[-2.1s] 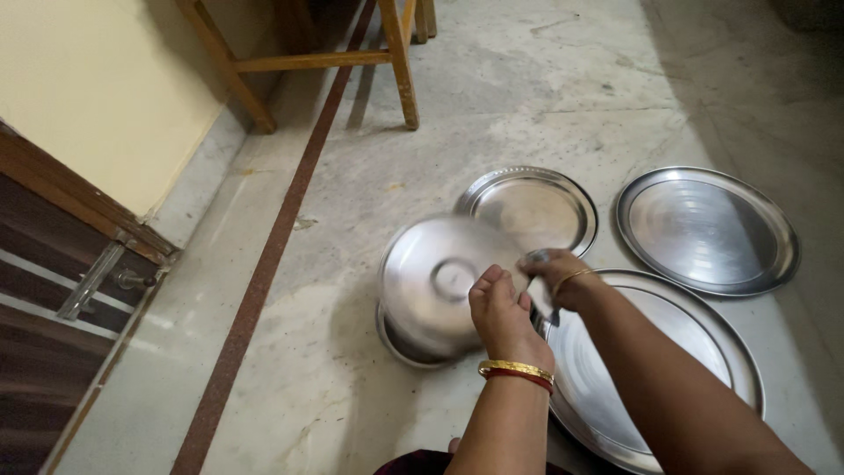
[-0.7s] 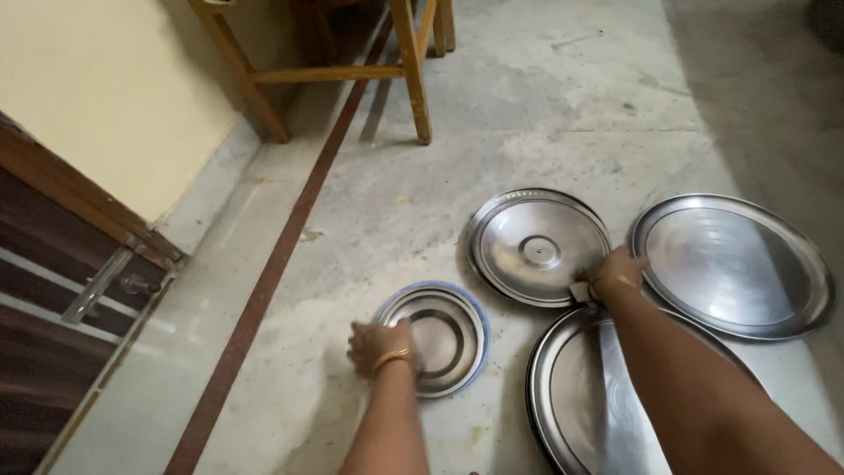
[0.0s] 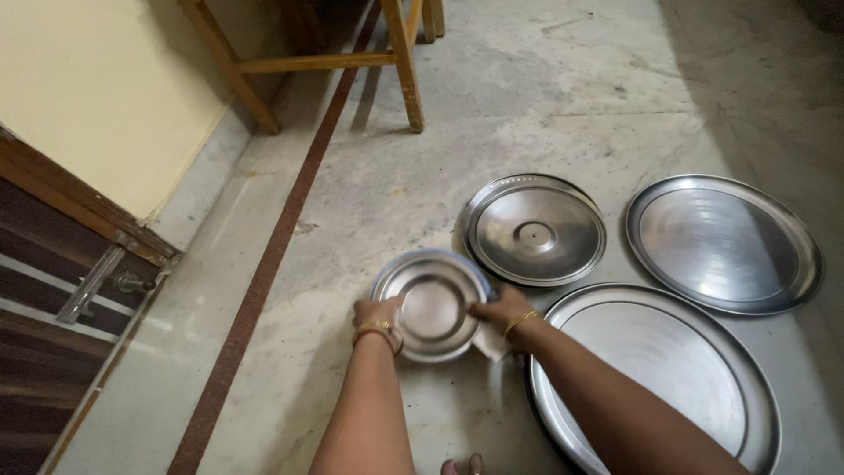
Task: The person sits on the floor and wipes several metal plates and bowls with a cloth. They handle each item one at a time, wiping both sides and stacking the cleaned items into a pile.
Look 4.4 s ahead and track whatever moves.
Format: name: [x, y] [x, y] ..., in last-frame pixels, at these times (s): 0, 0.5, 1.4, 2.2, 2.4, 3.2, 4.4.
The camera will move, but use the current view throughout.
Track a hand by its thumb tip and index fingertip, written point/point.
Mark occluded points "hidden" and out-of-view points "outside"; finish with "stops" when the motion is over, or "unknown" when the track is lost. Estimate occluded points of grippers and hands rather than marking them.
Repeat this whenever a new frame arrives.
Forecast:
stack of small steel plates: [430, 305] [534, 236] [537, 226] [419, 334] [408, 345] [412, 367] [412, 367]
medium steel plate with patterned rim: [534, 230] [534, 230] [521, 229] [414, 345] [404, 360] [407, 385] [407, 385]
large steel plate: [653, 385] [653, 385] [653, 385] [653, 385] [653, 385] [653, 385] [634, 413]
small wiping cloth: [492, 338] [595, 263] [586, 274] [490, 372] [474, 375] [777, 419] [743, 412]
left hand: [404, 295]/[380, 302] [503, 237]/[485, 244] [475, 261]/[467, 250] [374, 397]/[360, 388] [357, 384]/[358, 387] [567, 399]/[541, 393] [559, 410]/[508, 402]
right hand: [469, 308]/[484, 300] [573, 232]/[589, 237] [563, 237]/[593, 236] [451, 333]/[491, 319] [445, 329]/[485, 303] [781, 397]/[777, 390] [757, 398]/[759, 402]

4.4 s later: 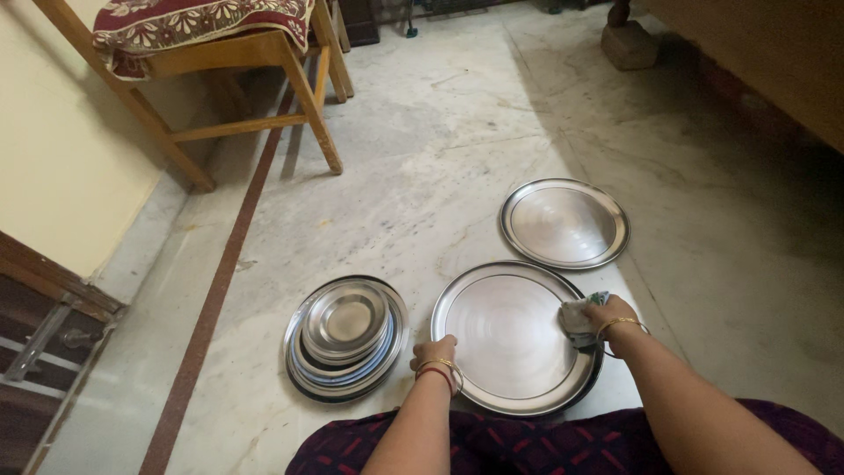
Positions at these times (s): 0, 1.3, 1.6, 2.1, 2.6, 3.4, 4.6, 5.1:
large steel plate: [510, 336] [506, 273] [543, 286] [505, 258] [526, 281] [472, 251] [517, 269] [478, 251]
small wiping cloth: [582, 321] [574, 237] [517, 195] [456, 316] [471, 201] [442, 305] [518, 193] [467, 302]
left hand: [455, 342]/[424, 350] [433, 281]/[454, 269] [446, 275]/[471, 268] [392, 276]/[441, 260] [411, 273]/[450, 259] [380, 285]/[419, 270] [414, 277]/[458, 263] [372, 277]/[418, 253]
right hand: [585, 308]/[590, 312] [531, 258]/[559, 225] [481, 227]/[506, 187] [481, 379]/[446, 332] [466, 246]/[453, 200] [474, 353]/[460, 332] [503, 207]/[534, 174] [474, 325]/[462, 277]

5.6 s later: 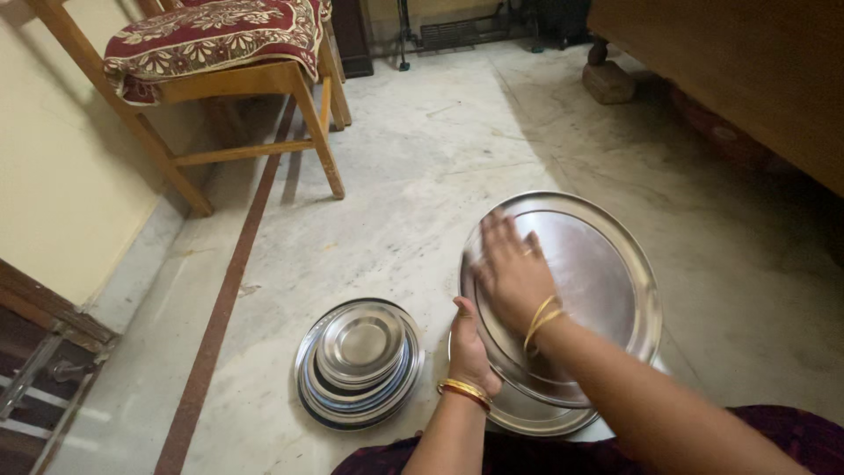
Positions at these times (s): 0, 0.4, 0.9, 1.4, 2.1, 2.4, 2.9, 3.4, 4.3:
large steel plate: [561, 298] [516, 279] [528, 290] [524, 285] [535, 298] [505, 282] [520, 290] [508, 287] [510, 276]
small wiping cloth: [483, 244] [480, 343] [623, 269] [612, 270] [528, 219] [546, 285] [467, 232] [459, 248] [452, 305]
left hand: [452, 295]/[490, 279] [422, 288]/[462, 273] [489, 304]/[433, 296] [446, 291]/[489, 276] [463, 289]/[508, 277] [434, 286]/[481, 265] [489, 300]/[487, 275] [458, 293]/[481, 274] [404, 295]/[460, 269]
right hand: [475, 264]/[488, 220] [500, 367]/[469, 329] [597, 286]/[592, 275] [611, 280]/[605, 279] [533, 228]/[538, 194] [548, 299]/[558, 265] [472, 217]/[457, 200] [468, 249]/[455, 218] [466, 332]/[445, 297]

